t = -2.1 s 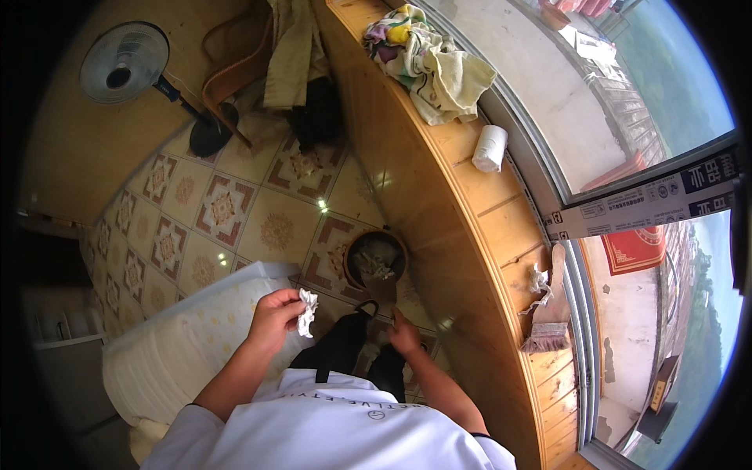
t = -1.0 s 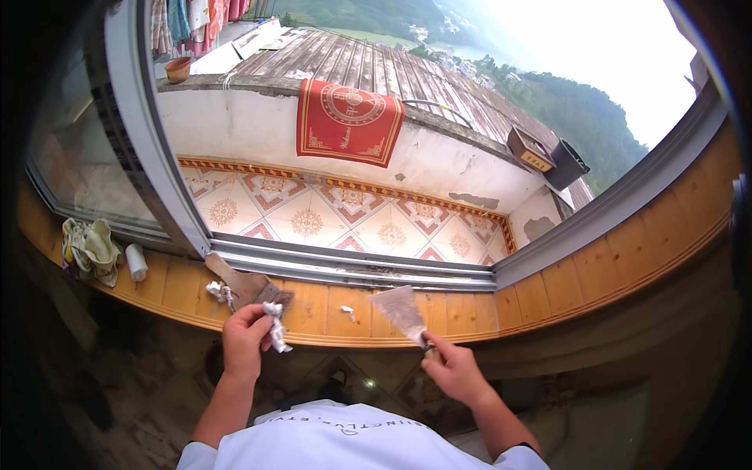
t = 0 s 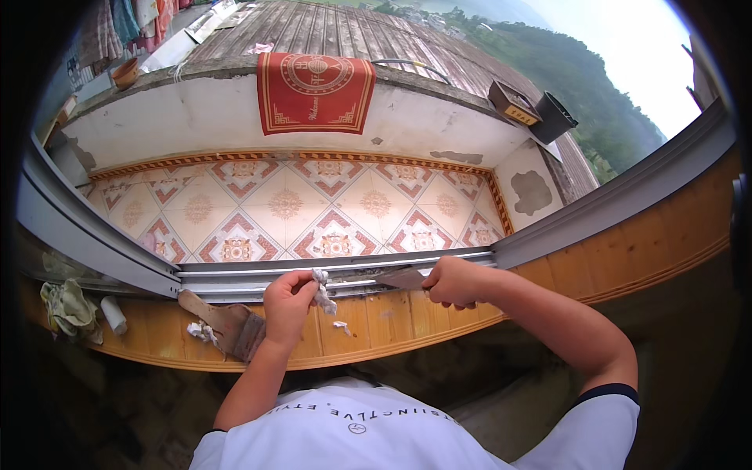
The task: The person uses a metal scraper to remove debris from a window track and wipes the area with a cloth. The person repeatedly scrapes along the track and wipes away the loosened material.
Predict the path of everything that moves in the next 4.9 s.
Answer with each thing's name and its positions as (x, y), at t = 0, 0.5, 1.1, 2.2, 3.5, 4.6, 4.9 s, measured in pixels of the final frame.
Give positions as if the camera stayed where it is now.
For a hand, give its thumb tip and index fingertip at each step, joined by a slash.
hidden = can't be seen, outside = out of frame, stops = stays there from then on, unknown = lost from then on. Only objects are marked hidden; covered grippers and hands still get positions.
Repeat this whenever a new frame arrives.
metal scraper with wooden handle: (407, 280) (389, 295) (388, 297) (400, 288) (392, 284) (411, 284) (402, 277)
crumpled white tissue: (322, 291) (333, 295) (326, 296) (326, 297) (327, 305) stops
left hand: (314, 282)/(318, 276) (326, 284)/(331, 278) (320, 282)/(325, 278) (319, 284)/(323, 278) (319, 293)/(321, 289) stops
right hand: (434, 298)/(425, 291) (399, 329)/(398, 317) (398, 330)/(395, 312) (413, 318)/(410, 301) (405, 311)/(404, 307) (438, 298)/(433, 293) (425, 275)/(431, 278)

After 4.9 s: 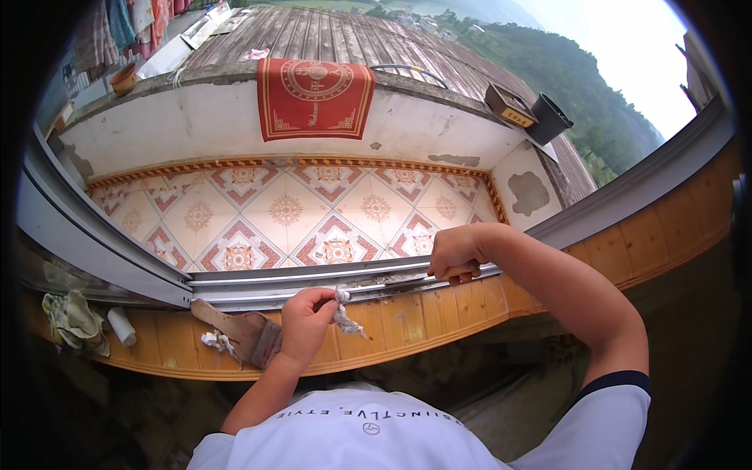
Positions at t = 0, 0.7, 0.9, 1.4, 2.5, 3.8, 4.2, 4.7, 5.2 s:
metal scraper with wooden handle: (416, 280) (410, 291) (409, 291) (405, 289) (393, 300) (349, 362) (301, 404) (261, 394) (249, 427)
crumpled white tissue: (342, 311) (352, 307) (353, 307) (351, 308) (350, 312) (263, 414) (220, 450) outside (206, 455)
left hand: (335, 303)/(337, 299) (344, 293)/(346, 289) (345, 295)/(347, 292) (343, 295)/(347, 289) (343, 301)/(345, 296) (251, 414)/(249, 405) (209, 452)/(207, 446) outside (197, 454)/(193, 448)
right hand: (439, 277)/(444, 280) (431, 313)/(424, 308) (430, 313)/(422, 314) (426, 311)/(419, 307) (402, 339)/(401, 319) (387, 388)/(372, 371) (346, 414)/(320, 407) (282, 404)/(272, 392) (297, 432)/(265, 418)

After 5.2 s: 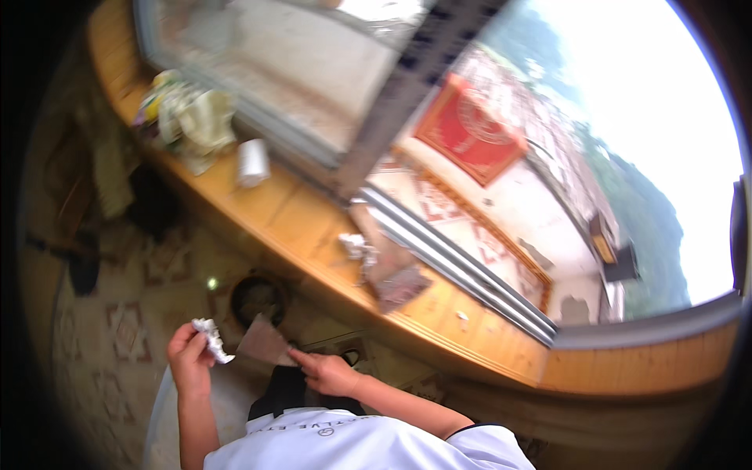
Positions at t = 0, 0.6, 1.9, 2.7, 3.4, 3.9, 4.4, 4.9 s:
metal scraper with wooden handle: (268, 345) (512, 336) (490, 315) (488, 316) (483, 321) (456, 324) (342, 341) (270, 324)
crumpled white tissue: (213, 340) (407, 311) (425, 289) (425, 290) (430, 298) (366, 337) (232, 347) (175, 382)
left hand: (202, 332)/(205, 323) (399, 300)/(405, 293) (422, 273)/(429, 273) (423, 274)/(428, 273) (425, 284)/(433, 281) (355, 329)/(360, 321) (216, 345)/(218, 335) (164, 379)/(165, 372)
right hand: (311, 379)/(293, 347) (510, 379)/(512, 357) (483, 345)/(486, 330) (477, 349)/(485, 332) (467, 362)/(483, 341) (456, 371)/(469, 345) (373, 381)/(364, 356) (289, 345)/(284, 328)

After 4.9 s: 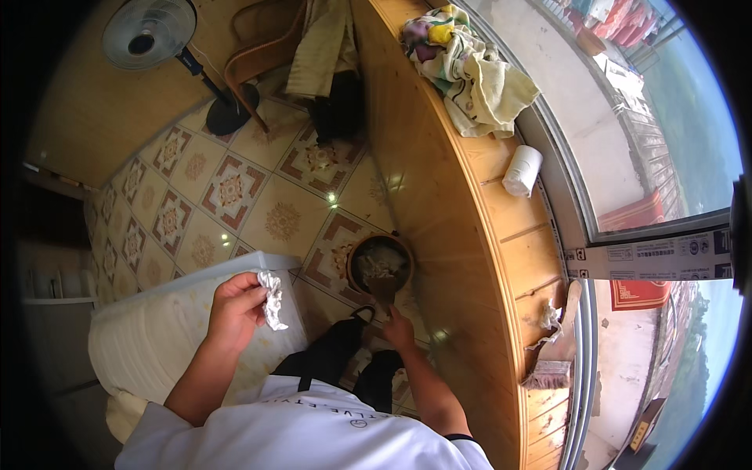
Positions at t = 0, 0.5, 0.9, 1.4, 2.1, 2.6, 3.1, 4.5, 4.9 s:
metal scraper with wooden handle: (383, 294) (399, 317) (533, 447) (562, 454) (564, 432) (561, 430) (557, 429) (543, 421) (463, 377)
crumpled white tissue: (273, 300) (352, 284) (477, 356) (518, 409) (540, 386) (555, 391) hidden (490, 395) (368, 323)
left hand: (262, 288)/(269, 284) (346, 271)/(356, 262) (485, 339)/(493, 336) (527, 397)/(532, 396) (548, 372)/(552, 374) (563, 377)/(568, 380) unknown
right hand: (384, 323)/(391, 305) (404, 368)/(415, 336) outside outside/(551, 464) (548, 456)/(544, 450) (537, 452)/(547, 442) (531, 451)/(542, 441) (503, 457)/(533, 445) (454, 424)/(473, 403)

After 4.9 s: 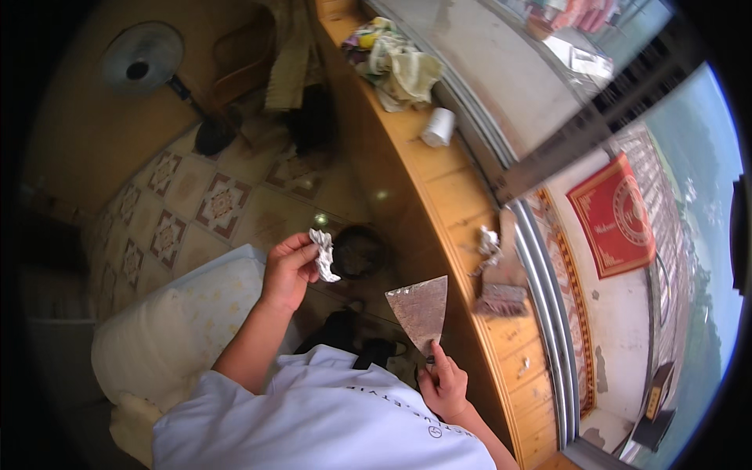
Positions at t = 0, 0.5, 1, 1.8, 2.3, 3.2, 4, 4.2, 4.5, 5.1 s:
metal scraper with wooden handle: (422, 317) (361, 280) (400, 317) (556, 426) (559, 432) (558, 381) (562, 383) (559, 383) (560, 389) (556, 385)
crumpled white tissue: (323, 255) (283, 257) hidden hidden hidden hidden hidden hidden hidden hidden
left hand: (314, 245)/(320, 239) (277, 249)/(283, 246) (335, 255)/(333, 252) (476, 283)/(489, 273) (487, 284)/(496, 269) (486, 302)/(497, 289) stops
right hand: (423, 371)/(434, 341) (364, 298)/(368, 283) (395, 365)/(408, 339) (542, 449)/(547, 436) (553, 460)/(553, 446) (555, 408)/(552, 398) (558, 406)/(555, 398) (558, 407)/(554, 400) (564, 413)/(556, 407) (551, 411)/(545, 405)

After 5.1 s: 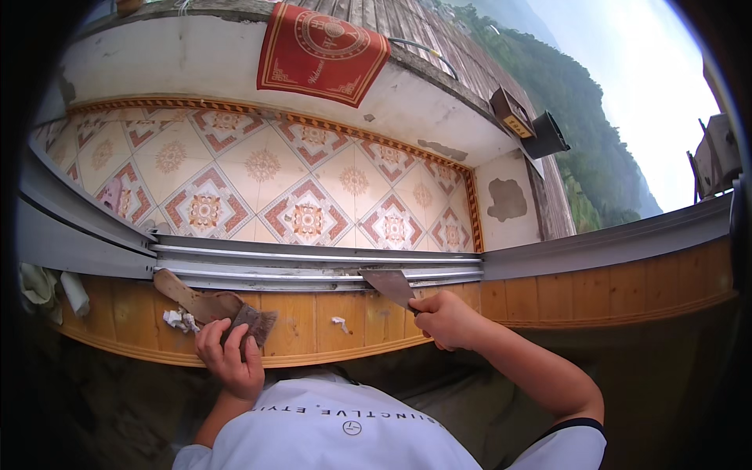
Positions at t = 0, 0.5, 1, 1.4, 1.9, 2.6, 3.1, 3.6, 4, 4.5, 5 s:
metal scraper with wooden handle: (394, 289) (382, 286) (377, 292) (375, 292) (375, 300) (355, 311) (270, 382) (214, 362) (196, 408) (377, 339) (485, 299)
right hand: (418, 319)/(409, 309) (402, 320)/(393, 306) (384, 334)/(384, 312) (379, 336)/(382, 313) (378, 346)/(384, 319) (378, 356)/(376, 332) (322, 393)/(293, 388) (235, 373)/(224, 358) (241, 416)/(213, 399) (401, 404)/(396, 365) (494, 361)/(486, 317)

